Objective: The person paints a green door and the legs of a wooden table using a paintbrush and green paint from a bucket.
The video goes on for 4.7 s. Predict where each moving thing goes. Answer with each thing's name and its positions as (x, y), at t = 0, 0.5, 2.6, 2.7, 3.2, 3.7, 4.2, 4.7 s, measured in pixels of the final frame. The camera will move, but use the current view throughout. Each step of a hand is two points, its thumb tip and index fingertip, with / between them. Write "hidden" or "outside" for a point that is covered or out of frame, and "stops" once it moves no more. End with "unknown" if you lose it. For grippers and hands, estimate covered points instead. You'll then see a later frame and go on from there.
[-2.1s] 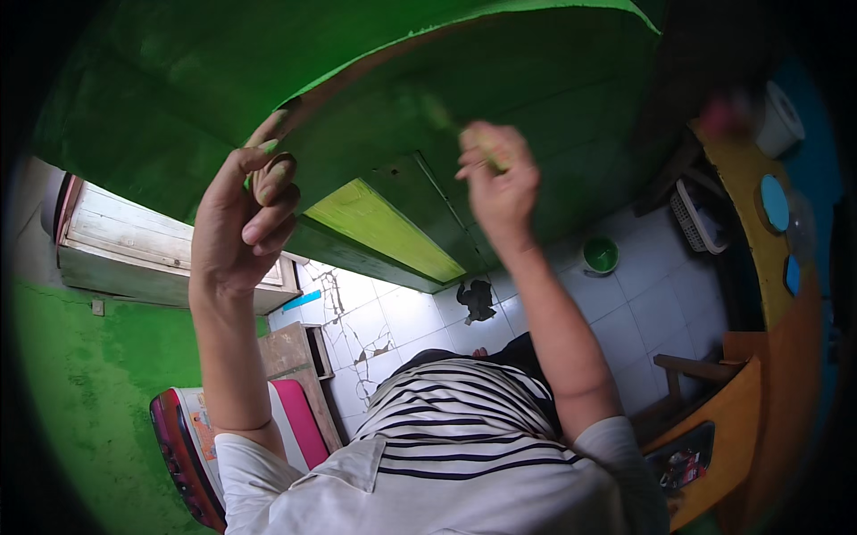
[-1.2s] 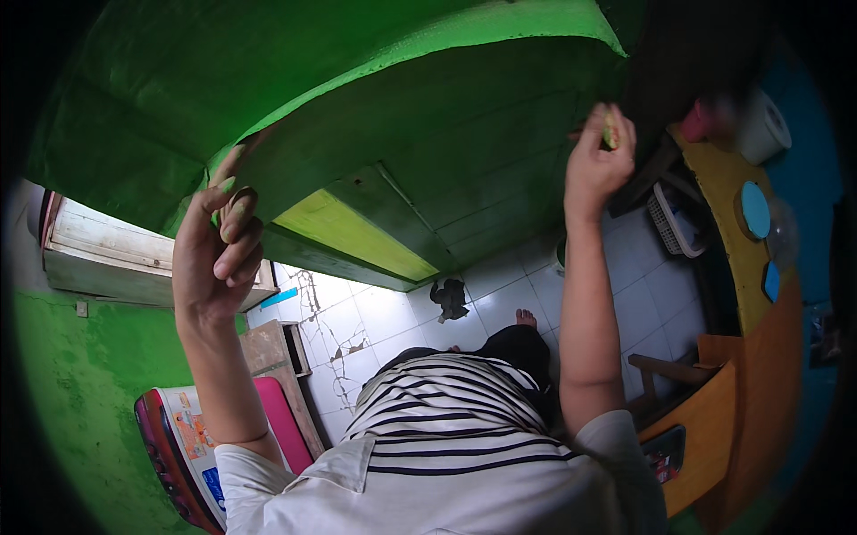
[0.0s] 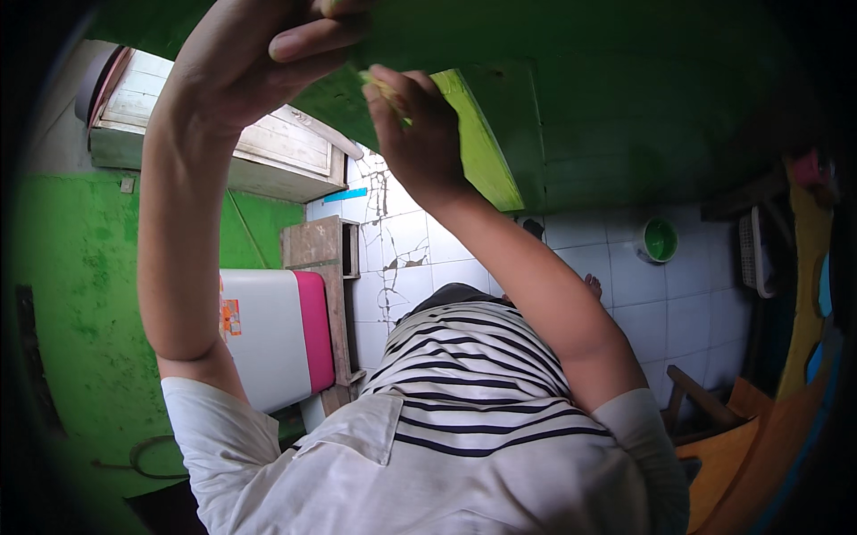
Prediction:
green paintbrush: (376, 84) (412, 81) (422, 41) (442, 35) outside outside hidden (739, 8)
green textured door covering sheet: (141, 20) (219, 4) hidden hidden hidden hidden hidden hidden
left hand: outside outside (433, 218)/(454, 215) (433, 219)/(453, 216) (432, 217)/(451, 214) (447, 215)/(465, 213) (464, 205)/(483, 204) (492, 192)/(510, 191)
right hand: (369, 99)/(376, 79) (412, 101)/(416, 75) (455, 86)/(455, 49) (475, 77)/(476, 43) outside outside unknown

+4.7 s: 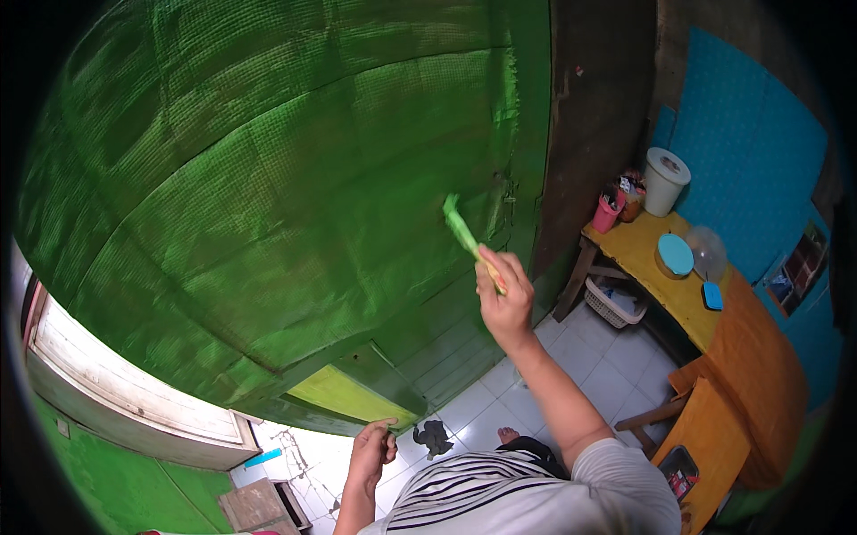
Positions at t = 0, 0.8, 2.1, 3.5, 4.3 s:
green paintbrush: (469, 239) (458, 253) (459, 140) outside outside
right hand: (485, 264)/(489, 244) (469, 286)/(477, 263) (496, 162)/(486, 141) outside outside

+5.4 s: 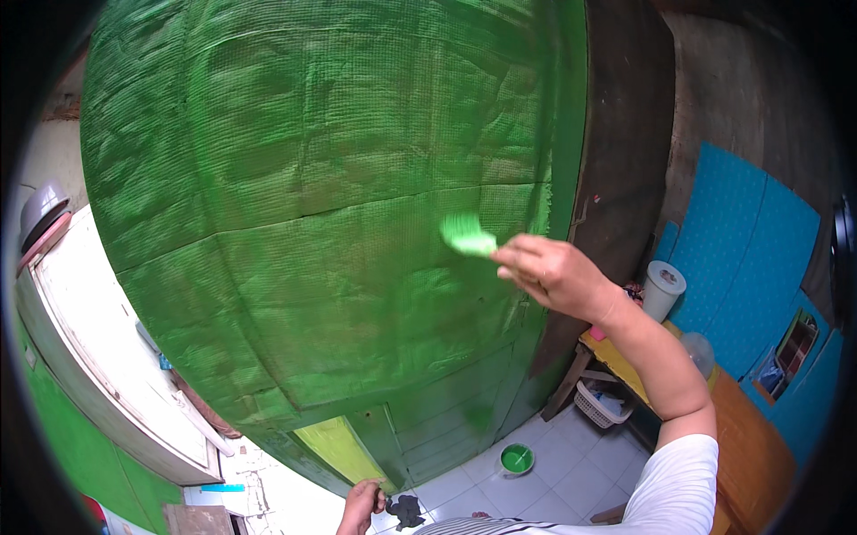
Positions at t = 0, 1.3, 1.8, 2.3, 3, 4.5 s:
green paintbrush: (487, 247) outside (370, 236) (314, 53) (341, 16) (228, 233)
left hand: (376, 484)/(386, 483) (381, 487)/(390, 485) (370, 493)/(379, 492) (366, 495)/(375, 492) (357, 504)/(367, 502) (338, 517)/(345, 514)
right hand: (510, 267)/(503, 249) (527, 2)/outside (405, 245)/(394, 227) (340, 79)/(333, 62) (362, 20)/(364, 23) (239, 240)/(245, 234)

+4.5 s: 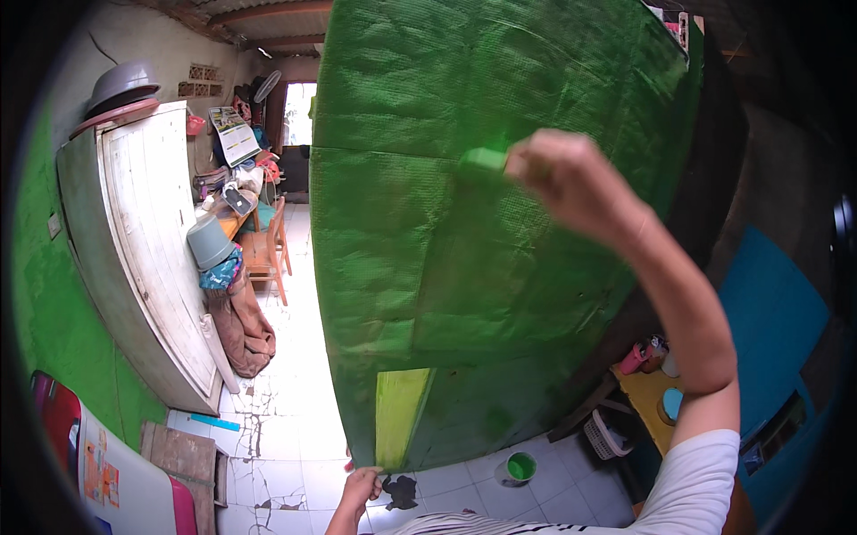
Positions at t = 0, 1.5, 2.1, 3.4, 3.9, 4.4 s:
green paintbrush: (506, 163) (585, 14) (625, 28) (657, 110) (679, 147) (680, 149)
left hand: (372, 473)/(380, 472) (368, 458)/(375, 460) (376, 454)/(384, 455) (427, 444)/(432, 443) (449, 430)/(453, 432) (455, 435)/(457, 439)
right hand: (520, 172)/(522, 170) (591, 24)/(587, 14) (637, 38)/(633, 30) (656, 126)/(656, 116) (687, 158)/(685, 148) (687, 160)/(687, 149)

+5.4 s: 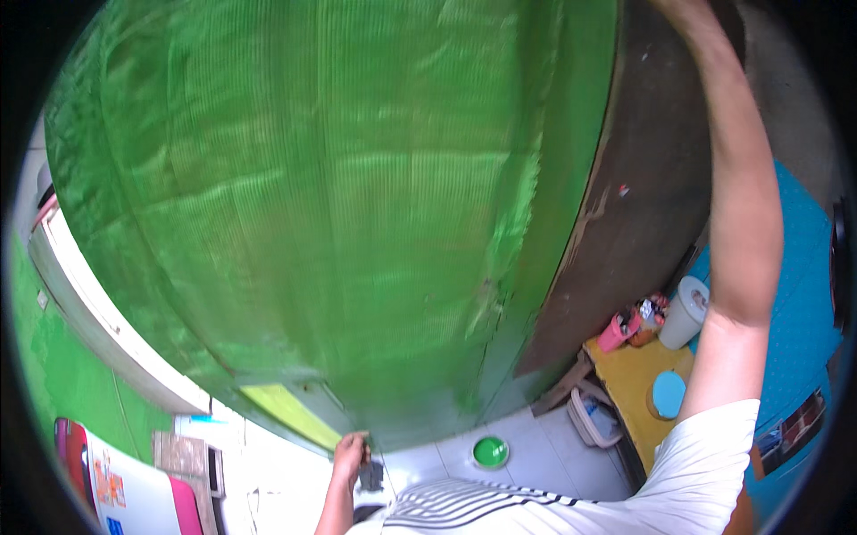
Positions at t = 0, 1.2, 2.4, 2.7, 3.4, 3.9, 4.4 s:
green paintbrush: hidden (485, 428) (554, 442) (562, 440) (567, 446) (549, 469) (541, 475)
left hand: (363, 433)/(371, 434) (339, 526)/outside (381, 493)/(380, 500) (389, 481)/(386, 487) (438, 441)/(437, 444) (468, 429)/(463, 434) (478, 441)/(472, 444)
right hand: outside (504, 427)/(499, 425) (560, 445)/(556, 447) (565, 445)/(562, 446) (569, 453)/(567, 456) (550, 473)/(547, 476) (543, 480)/(538, 482)

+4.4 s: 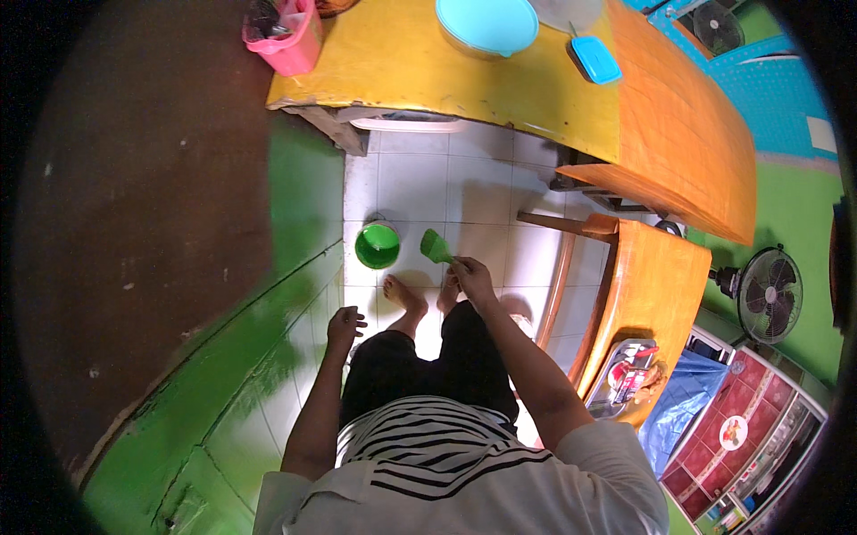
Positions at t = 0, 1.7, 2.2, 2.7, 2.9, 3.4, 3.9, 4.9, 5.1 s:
green paintbrush: (443, 254) (407, 192) (402, 186) (401, 189) (409, 193) (418, 199) (416, 199) (344, 171) (318, 152)
left hand: (354, 308)/(357, 309) (365, 200)/(378, 207) (368, 186)/(379, 191) (369, 181)/(380, 186) (372, 178)/(384, 183) (363, 178)/(373, 183) (350, 180)/(362, 178) stops
right hand: (453, 261)/(450, 260) (415, 196)/(415, 195) (405, 193)/(407, 194) (405, 193)/(406, 189) (416, 192)/(417, 194) (425, 200)/(425, 207) (423, 205)/(421, 206) (348, 189)/(347, 180) (320, 171)/(321, 160)

